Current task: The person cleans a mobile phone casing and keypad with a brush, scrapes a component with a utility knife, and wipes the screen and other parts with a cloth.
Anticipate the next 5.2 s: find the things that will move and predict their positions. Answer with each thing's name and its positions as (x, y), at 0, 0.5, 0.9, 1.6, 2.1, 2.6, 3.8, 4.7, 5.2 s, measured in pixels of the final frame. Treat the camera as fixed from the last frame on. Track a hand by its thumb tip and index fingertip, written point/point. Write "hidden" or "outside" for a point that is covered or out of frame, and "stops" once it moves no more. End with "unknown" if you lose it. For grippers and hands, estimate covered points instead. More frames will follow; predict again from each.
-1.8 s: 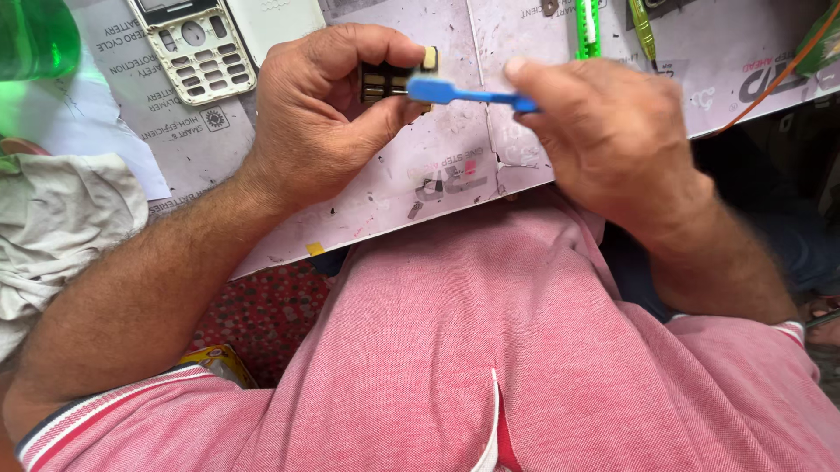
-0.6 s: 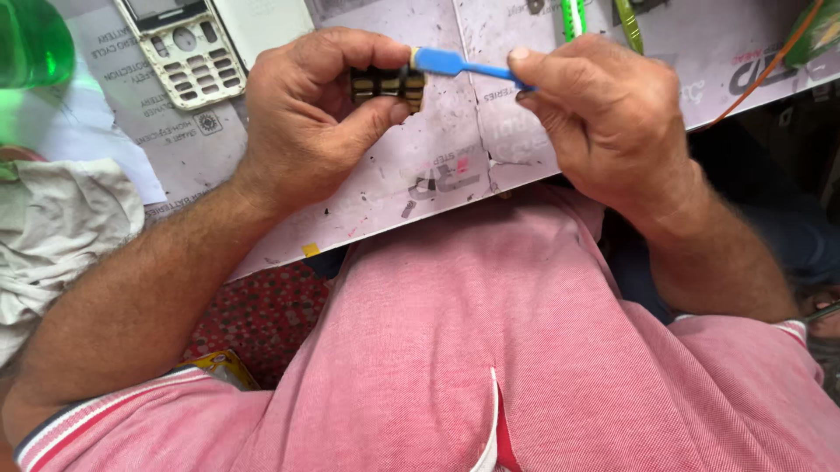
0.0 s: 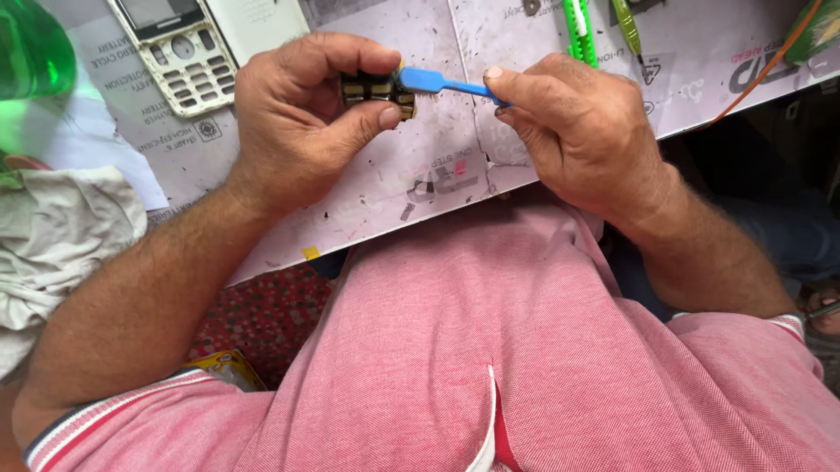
blue toothbrush: (470, 89) (467, 94) (453, 90) (467, 89) (482, 80) (499, 64) (451, 102) (448, 110) (427, 89)
black phone keypad with yellowish keys: (378, 88) (384, 81) (376, 71) (393, 86) (391, 102) (379, 81) (381, 106) (383, 107) (382, 96)
left hand: (395, 113)/(386, 70) (398, 117)/(390, 58) (393, 112)/(388, 54) (408, 116)/(399, 69) (415, 133)/(400, 75) (374, 101)/(366, 58) (366, 129)/(365, 90) (373, 134)/(365, 88) (372, 124)/(364, 83)
right hand: (507, 112)/(508, 82) (505, 106)/(497, 83) (508, 102)/(495, 83) (492, 92)/(476, 71) (514, 97)/(506, 70) (538, 91)/(536, 64) (500, 110)/(465, 95) (490, 124)/(450, 95) (473, 109)/(443, 83)

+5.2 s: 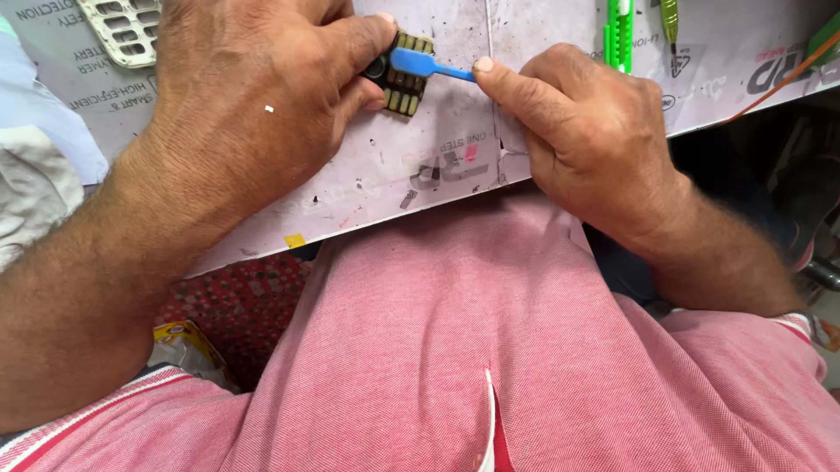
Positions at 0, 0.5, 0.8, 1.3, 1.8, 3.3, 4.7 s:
blue toothbrush: (459, 73) (508, 66) (507, 48) (453, 53) (466, 72) (453, 60) (437, 64)
black phone keypad with yellowish keys: (398, 73) (396, 80) (393, 90) (401, 90) (404, 89) (404, 94) (404, 85)
left hand: (381, 107)/(377, 56) (376, 110)/(369, 60) (374, 116)/(373, 56) (384, 110)/(369, 73) (386, 109)/(346, 102) (386, 118)/(351, 103) (387, 105)/(346, 91)
right hand: (510, 103)/(483, 71) (550, 100)/(523, 79) (546, 84)/(523, 61) (502, 75)/(473, 38) (544, 87)/(495, 61) (510, 88)/(477, 58) (503, 103)/(480, 78)

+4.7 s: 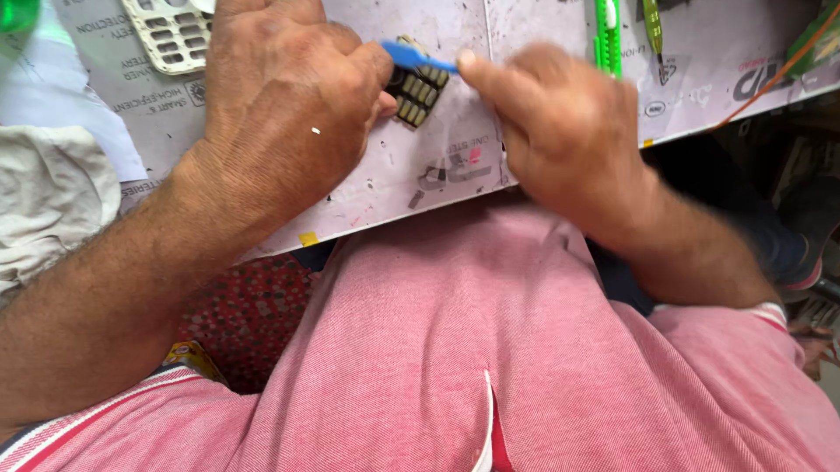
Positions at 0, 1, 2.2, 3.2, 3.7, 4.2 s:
blue toothbrush: (444, 66) (461, 63) (466, 73) (477, 45) (458, 65) (439, 50)
left hand: (396, 104)/(358, 91) (381, 101)/(369, 91) (378, 103)/(363, 94) (376, 102)/(369, 91) (371, 90)/(368, 93) (379, 98)/(380, 75)
right hand: (505, 102)/(484, 78) (508, 88)/(485, 63) (522, 108)/(499, 85) (518, 80)/(497, 60) (505, 79)/(484, 57) (495, 82)/(469, 55)

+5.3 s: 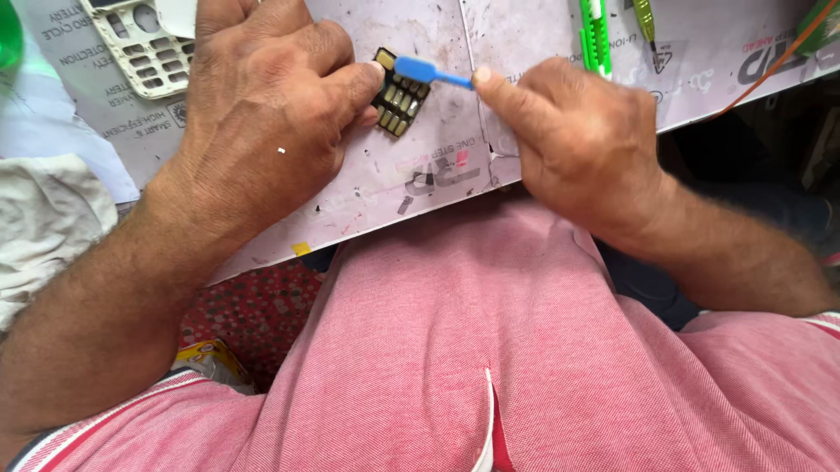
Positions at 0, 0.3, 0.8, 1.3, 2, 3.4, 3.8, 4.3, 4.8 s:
blue toothbrush: (459, 81) (464, 62) (494, 36) (462, 81) (467, 61) (458, 71) (467, 59) (472, 71) (470, 63)
left hand: (366, 116)/(359, 92) (367, 114)/(364, 90) (384, 132)/(362, 103) (386, 129)/(369, 97) (381, 130)/(360, 105) (384, 130)/(359, 99) (377, 122)/(355, 94) stops
right hand: (522, 99)/(486, 67) (514, 92)/(475, 70) (541, 74)/(522, 49) (526, 99)/(480, 74) (530, 82)/(488, 55) (524, 91)/(489, 76) (531, 83)/(500, 68) (530, 79)/(495, 56) (515, 85)/(495, 64)

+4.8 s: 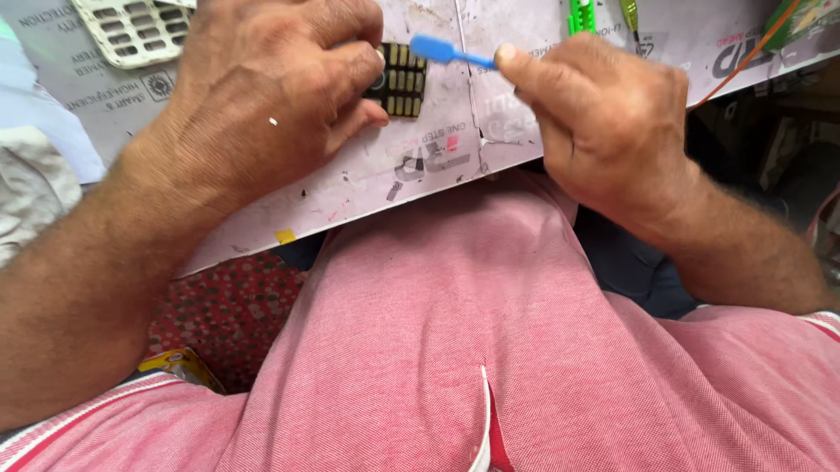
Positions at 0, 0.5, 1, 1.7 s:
blue toothbrush: (479, 62) (476, 83) (457, 99) (462, 81)
left hand: (385, 118)/(363, 80) (382, 114)/(369, 70) (391, 122)/(378, 68) (384, 121)/(367, 97)
right hand: (522, 85)/(505, 63) (525, 99)/(491, 76) (516, 107)/(470, 79) (524, 99)/(482, 72)

